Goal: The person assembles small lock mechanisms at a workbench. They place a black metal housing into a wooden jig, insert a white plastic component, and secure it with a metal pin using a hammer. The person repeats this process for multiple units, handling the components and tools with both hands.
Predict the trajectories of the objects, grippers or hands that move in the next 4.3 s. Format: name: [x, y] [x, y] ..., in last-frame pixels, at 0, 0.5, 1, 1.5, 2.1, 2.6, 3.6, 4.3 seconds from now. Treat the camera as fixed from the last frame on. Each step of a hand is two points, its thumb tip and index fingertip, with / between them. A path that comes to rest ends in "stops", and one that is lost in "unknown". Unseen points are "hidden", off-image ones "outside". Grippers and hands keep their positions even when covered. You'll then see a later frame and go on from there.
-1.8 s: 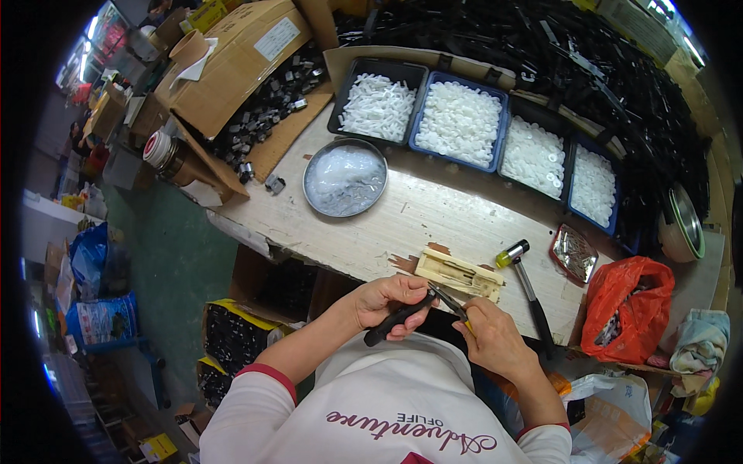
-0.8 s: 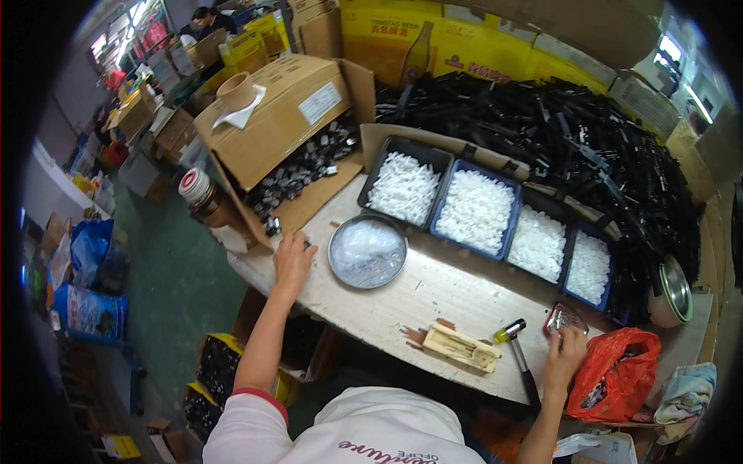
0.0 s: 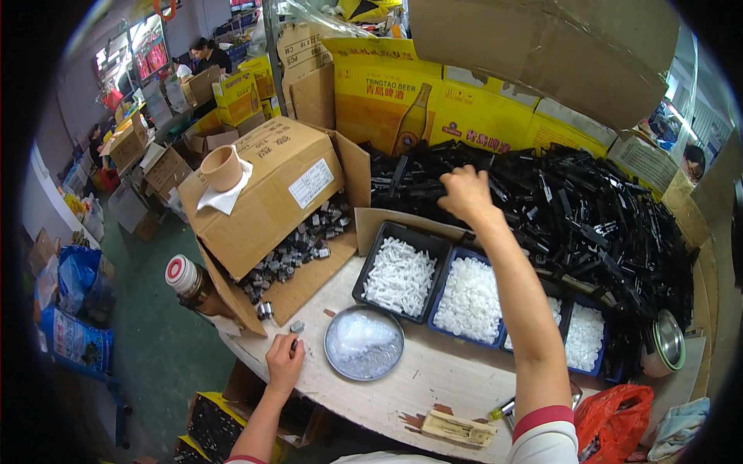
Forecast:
small bunch of black housings: hidden [466, 151] [486, 158] [489, 286] [524, 328] stops
large bunch of black housings: hidden hidden hidden hidden hidden hidden [500, 152] [498, 293]
left hand: [299, 343]/[296, 337] [298, 345]/[295, 340] [296, 343]/[292, 338] [295, 339]/[292, 335] [293, 342]/[291, 338] [290, 348]/[287, 345] [292, 337]/[290, 335] [285, 327]/[286, 323]
right hand: [449, 202]/[449, 186] [471, 171]/[471, 149] [479, 171]/[471, 158] [501, 300]/[498, 277] [489, 209]/[491, 203] [425, 194]/[421, 177] [532, 182]/[516, 138] [534, 302]/[531, 266]

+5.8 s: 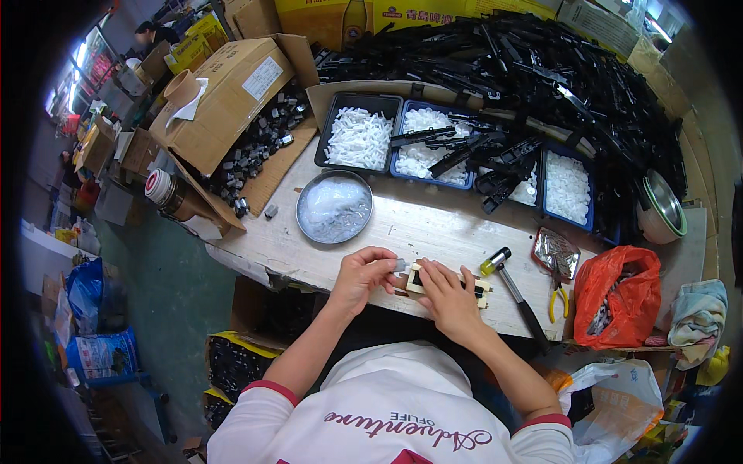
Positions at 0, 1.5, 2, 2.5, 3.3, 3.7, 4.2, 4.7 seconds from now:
small metal latch block: [401, 266] [421, 283] stops
white plastic wheel: hidden hidden hidden hidden [442, 262] [443, 263] [440, 268] [440, 278]
left hand: [392, 262]/[393, 258] [389, 234]/[385, 235] [384, 225]/[385, 222] [425, 181]/[423, 173] [432, 255]/[435, 250] [431, 258]/[435, 253] [436, 274]/[440, 260] [433, 279]/[438, 264]
right hand: [426, 297]/[427, 273] [448, 260]/[448, 255] [403, 244]/[398, 239] [433, 246]/[430, 240] [455, 271]/[456, 266] [453, 270]/[457, 266] [447, 265]/[449, 260] [444, 276]/[448, 274]

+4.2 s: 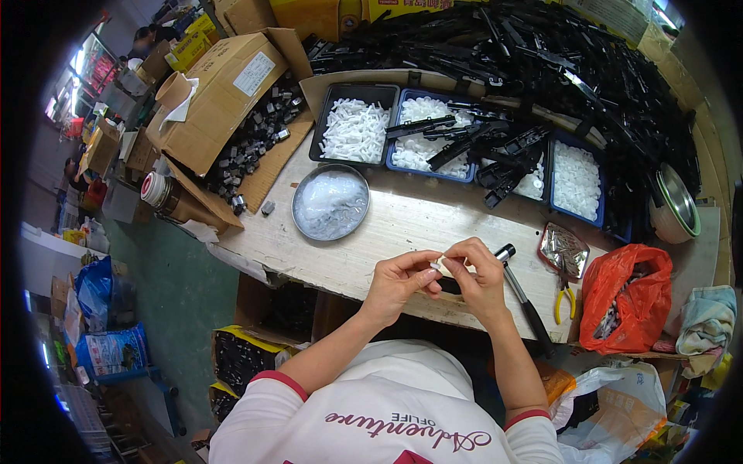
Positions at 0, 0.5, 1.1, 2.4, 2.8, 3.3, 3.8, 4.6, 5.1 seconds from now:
small white plastic gear: hidden hidden hidden hidden [480, 262] [462, 267] [435, 281] [430, 282] [428, 282]
left hand: [433, 273]/[438, 257] [431, 277]/[436, 261] [433, 281]/[434, 269] [516, 203]/[520, 201] [477, 264]/[484, 256] [456, 265]/[460, 265] [437, 291]/[441, 268] [445, 291]/[446, 279] [559, 187]/[561, 185]
right hand: [445, 263]/[447, 258] [443, 274]/[447, 272] [454, 279]/[455, 275] [540, 243]/[540, 239] [504, 266]/[494, 255] [478, 272]/[472, 262] [452, 290]/[454, 286] [529, 262]/[531, 256] [527, 226]/[529, 222]

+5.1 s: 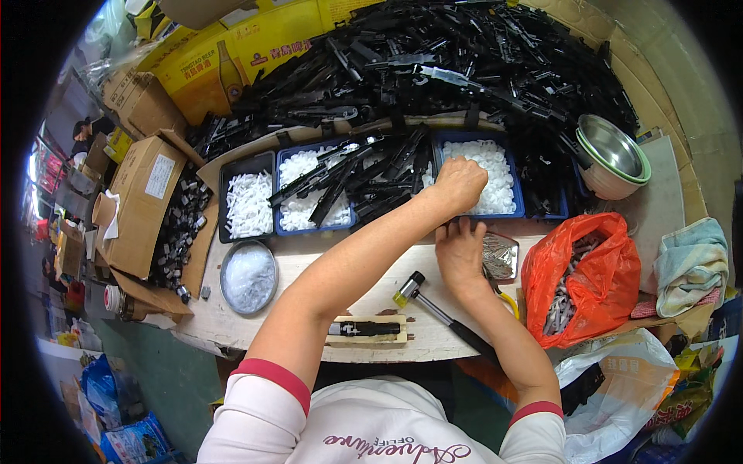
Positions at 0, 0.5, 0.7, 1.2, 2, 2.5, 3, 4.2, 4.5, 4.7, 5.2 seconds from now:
small white plastic gear: hidden hidden hidden [402, 308] [372, 309] [370, 324] hidden [371, 326] stops
left hand: [466, 188]/[470, 185] [476, 185]/[474, 179] [476, 184]/[472, 181] [397, 311]/[406, 303] [358, 308]/[372, 303] [351, 325]/[351, 315] [363, 332]/[362, 329] [270, 211]/[263, 209] [270, 202]/[261, 196] [256, 203]/[255, 196] [250, 202]/[251, 195]
right hand: [443, 240]/[446, 235] [435, 250]/[436, 245] [447, 259]/[443, 252] [415, 301]/[415, 296] [383, 316]/[383, 308] [384, 328]/[383, 324] [377, 330]/[378, 326] [579, 259]/[581, 247] [582, 255]/[585, 247] stops

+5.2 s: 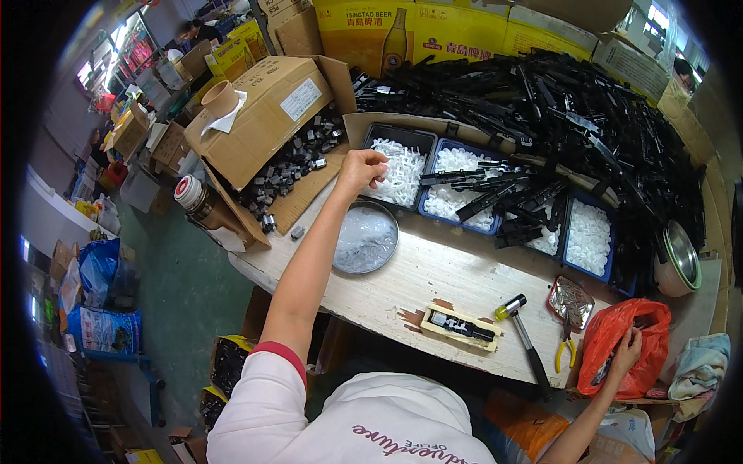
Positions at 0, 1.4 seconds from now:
white plastic lever: [381, 169] [373, 224]
gray oblong lock part: [634, 334] [611, 324]
left hand: [385, 169]/[387, 163] [382, 229]/[384, 222]
right hand: [629, 331]/[632, 329] [609, 327]/[612, 323]

